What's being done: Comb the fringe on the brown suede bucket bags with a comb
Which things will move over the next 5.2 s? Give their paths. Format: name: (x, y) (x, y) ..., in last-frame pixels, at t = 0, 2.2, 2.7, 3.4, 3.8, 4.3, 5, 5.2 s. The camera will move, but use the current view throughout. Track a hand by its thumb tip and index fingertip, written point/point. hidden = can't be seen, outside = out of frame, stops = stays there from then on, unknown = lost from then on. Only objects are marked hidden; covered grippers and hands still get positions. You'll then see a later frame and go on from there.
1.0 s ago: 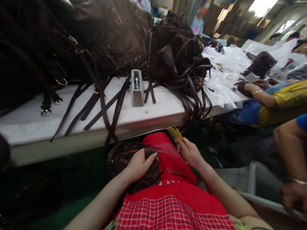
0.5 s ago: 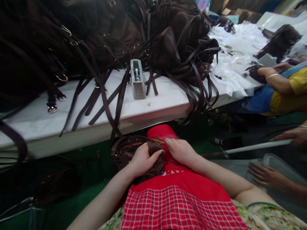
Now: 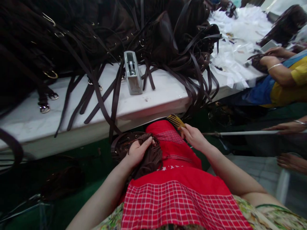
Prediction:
yellow wide-tooth comb: (177, 123) hidden (153, 133) (171, 119) (159, 142) (161, 130) (165, 126) (164, 130)
brown suede fringed bucket bag: (139, 157) hidden hidden (144, 155) (135, 147) (138, 150) (142, 148) (144, 148)

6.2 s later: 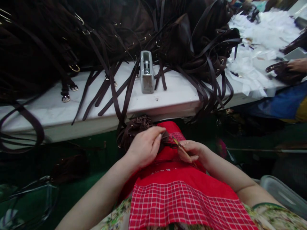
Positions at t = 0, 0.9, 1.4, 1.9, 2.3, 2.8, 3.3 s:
yellow wide-tooth comb: (181, 148) (170, 130) (174, 139) (175, 135) (195, 123) (187, 126) (183, 131)
brown suede fringed bucket bag: (139, 135) (144, 138) (146, 139) (147, 139) (154, 140) (147, 142) (150, 147)
left hand: (161, 137)/(166, 133) (173, 142)/(168, 151) (170, 141)/(167, 149) (173, 145)/(166, 154) (146, 136)/(143, 130) (128, 136)/(127, 131) (134, 137)/(135, 137)
right hand: (183, 149)/(187, 161) (180, 134)/(179, 134) (181, 144)/(178, 145) (181, 139)/(181, 141) (198, 129)/(195, 132) (191, 135)/(189, 137) (188, 141)/(185, 144)

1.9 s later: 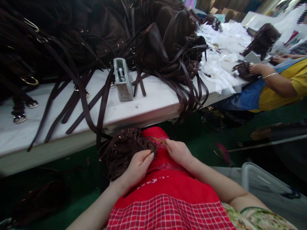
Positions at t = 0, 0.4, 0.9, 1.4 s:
yellow wide-tooth comb: (159, 141) (177, 126) (169, 130) (162, 139)
brown suede fringed bucket bag: (126, 153) (132, 153) (130, 154) (131, 160)
left hand: (155, 155)/(148, 165) (121, 151)/(119, 144) (106, 152)/(106, 145) (111, 153)/(114, 152)
right hand: (165, 144)/(166, 146) (180, 132)/(179, 135) (173, 139)/(173, 140) (166, 149)/(166, 151)

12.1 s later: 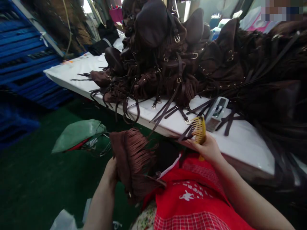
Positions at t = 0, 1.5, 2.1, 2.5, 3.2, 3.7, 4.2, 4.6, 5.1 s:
yellow wide-tooth comb: (200, 131) (176, 151) (174, 137) (158, 159) (163, 140) (164, 157) (165, 152) (155, 143) (159, 147)
brown suede fringed bucket bag: (134, 165) (155, 175) (163, 179) (158, 183) (158, 178) (152, 179) (154, 179) (157, 180) (149, 179)
left hand: (122, 150)/(125, 153) (170, 156)/(173, 160) (173, 161)/(176, 165) (173, 164)/(175, 168) (170, 159)/(173, 159) (160, 157)/(161, 157) (159, 155)/(162, 154) (173, 171)/(177, 177) (161, 159)/(161, 165)
right hand: (188, 140)/(191, 135) (183, 174)/(176, 170) (176, 152)/(174, 143) (168, 163)/(168, 164) (167, 143)/(168, 147) (172, 173)/(166, 162) (170, 164)/(167, 162) (165, 156)/(163, 154) (166, 148)/(166, 149)

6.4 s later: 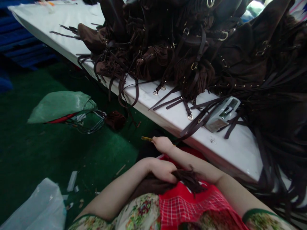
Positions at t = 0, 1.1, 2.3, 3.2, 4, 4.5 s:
yellow wide-tooth comb: (147, 139) (150, 150) (156, 137) (161, 146) (155, 150) (161, 144)
brown suede fringed bucket bag: (153, 185) (143, 181) (151, 184) (151, 186) (148, 183) hidden
left hand: (174, 182)/(169, 182) (167, 171)/(160, 179) (175, 176)/(167, 181) (176, 189)/(174, 192) (173, 178)/(163, 185) unknown
right hand: (153, 143)/(155, 144) (159, 155)/(159, 156) (163, 140)/(162, 145) (164, 151)/(166, 154) (163, 157)/(163, 158) (167, 147)/(167, 151)

